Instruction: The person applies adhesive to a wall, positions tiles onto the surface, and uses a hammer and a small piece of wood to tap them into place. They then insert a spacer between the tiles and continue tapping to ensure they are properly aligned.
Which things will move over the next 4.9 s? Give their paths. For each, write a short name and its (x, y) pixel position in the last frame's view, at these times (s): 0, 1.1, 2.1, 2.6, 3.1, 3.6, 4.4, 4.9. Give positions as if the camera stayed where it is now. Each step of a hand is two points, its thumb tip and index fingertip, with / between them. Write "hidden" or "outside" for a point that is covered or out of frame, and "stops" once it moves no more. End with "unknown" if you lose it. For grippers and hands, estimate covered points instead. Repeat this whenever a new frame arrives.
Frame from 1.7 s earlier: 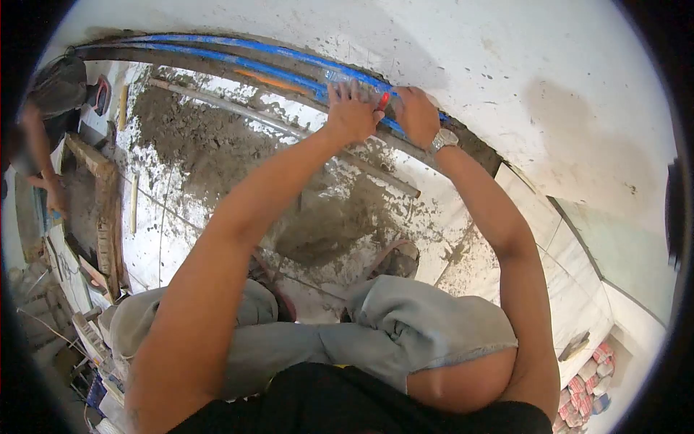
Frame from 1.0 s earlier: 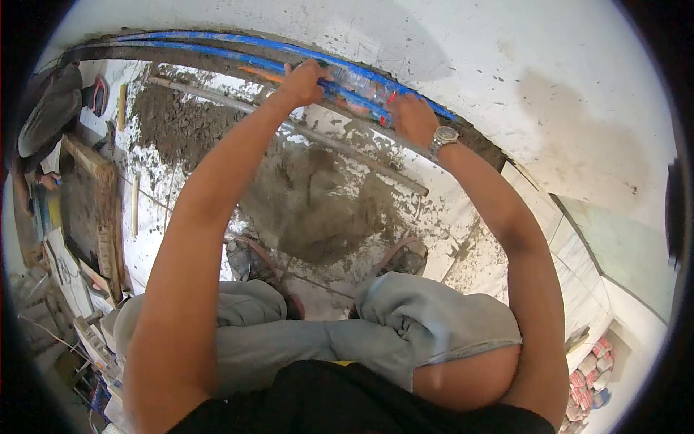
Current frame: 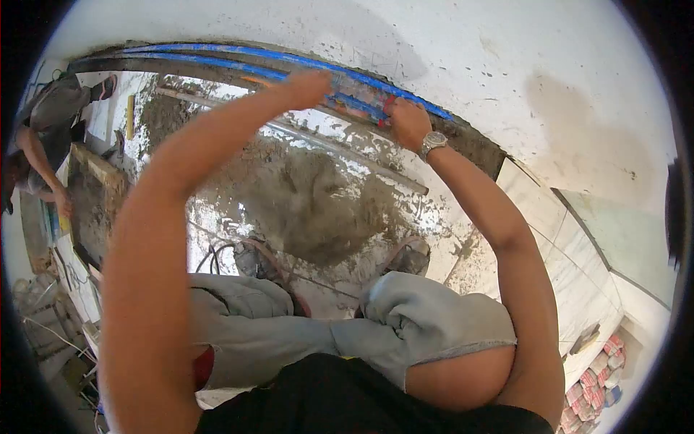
short cream stick: (145, 214) (145, 214) (145, 214) (145, 214) (145, 214) (145, 214) (145, 214) (147, 197)
black power cord: (217, 258) (217, 258) (217, 258) (217, 258) (217, 258) (217, 258) (200, 288) (192, 256)
left hand: (320, 99)/(321, 95) (299, 89)/(298, 58) (303, 82)/(296, 59) (262, 70)/(259, 56) (232, 92)/(245, 76) (172, 283)/(159, 263) (188, 291)/(184, 286) (153, 210)/(147, 202)
right hand: (391, 124)/(391, 114) (390, 124)/(399, 98) (398, 129)/(410, 107) (420, 138)/(447, 126) (407, 146)/(422, 125) (418, 148)/(417, 146) (345, 136)/(341, 132) (410, 164)/(409, 169)

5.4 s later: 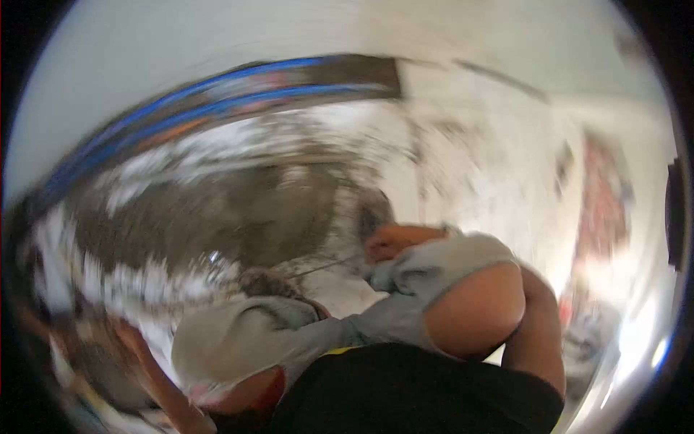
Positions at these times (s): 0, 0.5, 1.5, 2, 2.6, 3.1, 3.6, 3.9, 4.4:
short cream stick: (176, 393) outside hidden hidden hidden hidden outside outside hidden
long gray pipe: (222, 168) (222, 168) (222, 168) (222, 168) (201, 162) (166, 193) (190, 330) (188, 413) outside
left hand: (129, 305)/(121, 299) outside (83, 332)/(78, 330) (72, 262)/(68, 258) (87, 250)/(83, 238) (191, 229)/(211, 213) (191, 323)/(194, 308) (180, 432)/(182, 430) outside
right hand: (373, 264)/(369, 265) (325, 177)/(322, 175) (325, 198)/(317, 197) (405, 118)/(404, 117) (328, 156)/(318, 140) (326, 174)/(323, 160) (240, 234)/(225, 221) (215, 260)/(199, 247) (273, 201)/(275, 196)

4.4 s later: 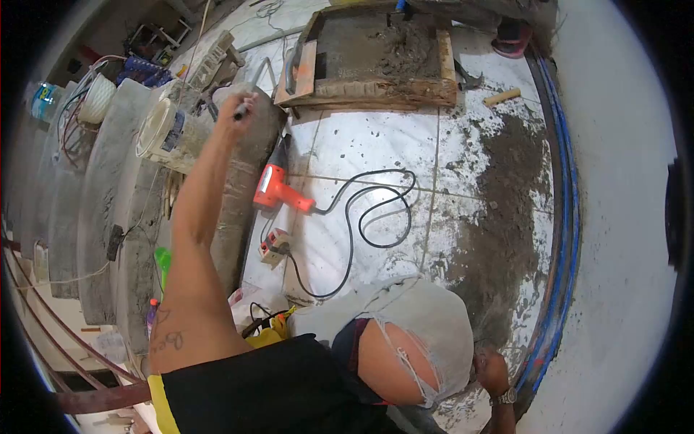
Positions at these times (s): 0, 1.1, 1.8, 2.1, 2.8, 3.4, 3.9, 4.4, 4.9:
long gray pipe: (247, 95) (257, 66) hidden hidden (270, 61) (270, 61) (270, 61) hidden hidden
stack of white tiles: hidden hidden hidden hidden outside outside (452, 148) (499, 201) (492, 206)
white rectangular tile: hidden hidden hidden hidden hidden (407, 75) (444, 126) (482, 173) (480, 182)
left hand: (244, 93)/(248, 93) (238, 78)/(230, 76) (555, 260)/(557, 259) (524, 260)/(534, 269) (512, 161)/(511, 150) (313, 70)/(328, 83) (428, 120)/(427, 128) (464, 171)/(465, 176) (463, 178)/(465, 181)
right hand: (480, 357)/(479, 357) (482, 380)/(486, 381) (437, 403)/(439, 402) (442, 414)/(442, 412) (466, 387)/(472, 383) (495, 385)/(496, 391) (475, 171)/(478, 179) (498, 218)/(499, 224) (495, 225)/(499, 228)

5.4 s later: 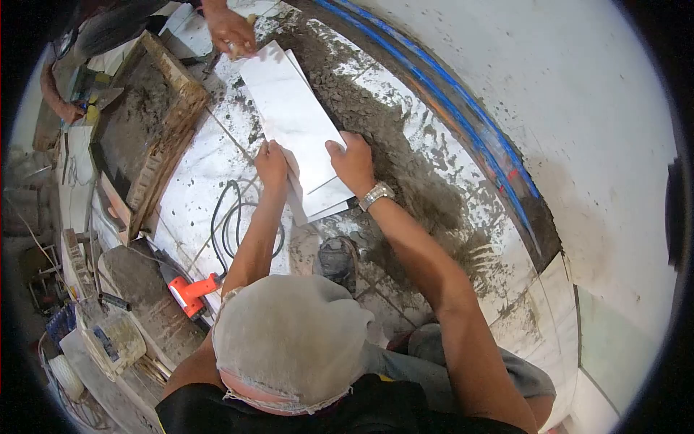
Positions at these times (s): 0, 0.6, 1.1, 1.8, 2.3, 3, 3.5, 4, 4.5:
stack of white tiles: (300, 136) (311, 139) (350, 160) stops
white rectangular tile: (296, 117) (293, 117) (290, 72) (505, 283) (539, 326) (554, 291) (504, 204) (505, 204) (535, 222)
left hand: (273, 142)/(274, 140) (265, 134)/(275, 141) (317, 96)/(317, 80) (544, 255)/(548, 243) (478, 254)/(502, 247) (523, 258)/(520, 251) (504, 154)/(492, 152) (496, 154)/(489, 158) (515, 165)/(503, 167)
right hand: (329, 144)/(340, 139) (296, 166)/(311, 148) (460, 239)/(455, 233) (545, 320)/(535, 313) (527, 370)/(521, 363) (553, 338)/(547, 328) (539, 282)/(543, 278) (546, 277)/(545, 273) (543, 269)/(548, 268)

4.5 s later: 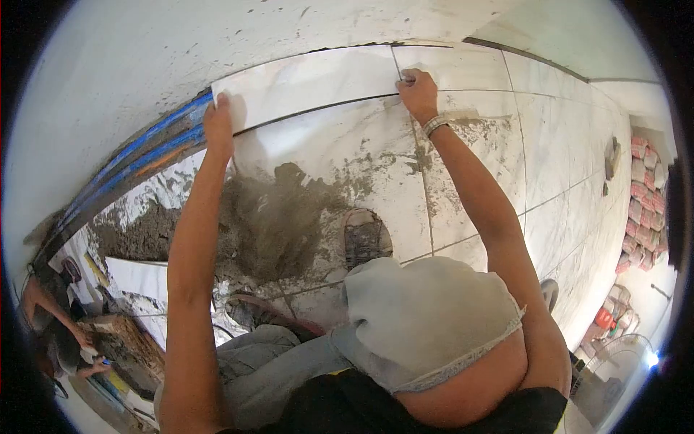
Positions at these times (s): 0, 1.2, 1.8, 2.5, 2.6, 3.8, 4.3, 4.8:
white rectangular tile: (309, 81) (300, 85) (307, 85) (307, 85) (303, 86) (289, 89) stops
left hand: (224, 95)/(232, 103) (229, 113)/(218, 115) (231, 114)/(220, 120) (229, 111)/(219, 119) (229, 112)/(219, 119) (193, 136)/(191, 129) (228, 114)/(221, 114) (210, 106)/(208, 108)
right hand: (399, 81)/(403, 73) (393, 76)/(400, 78) (393, 75)/(405, 82) (390, 80)/(404, 81) (376, 80)/(384, 69) (304, 108)/(287, 77) stops

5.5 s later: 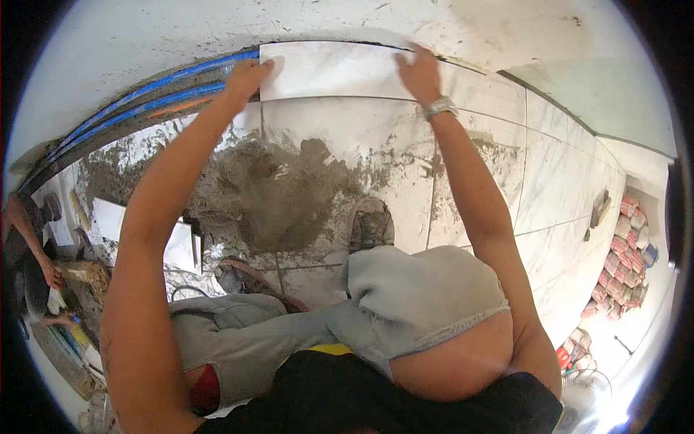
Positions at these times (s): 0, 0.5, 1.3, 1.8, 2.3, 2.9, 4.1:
short cream stick: hidden hidden hidden outside outside hidden (256, 432)
white rectangular tile: (342, 71) (322, 128) hidden hidden hidden hidden hidden
claw hammer with black handle: hidden hidden hidden (189, 422) (189, 422) (193, 419) (190, 130)
left hand: (276, 74)/(269, 76) (264, 102)/(268, 107) (115, 310)/(118, 306) (158, 321)/(159, 319) (188, 374)/(184, 373) (185, 415)/(187, 417) (262, 422)/(260, 429)
right hand: (389, 58)/(405, 47) (355, 173)/(347, 103) (396, 181)/(394, 134) (334, 160)/(324, 120) (271, 155)/(259, 130) (270, 151)/(269, 134) (167, 166)/(176, 154)

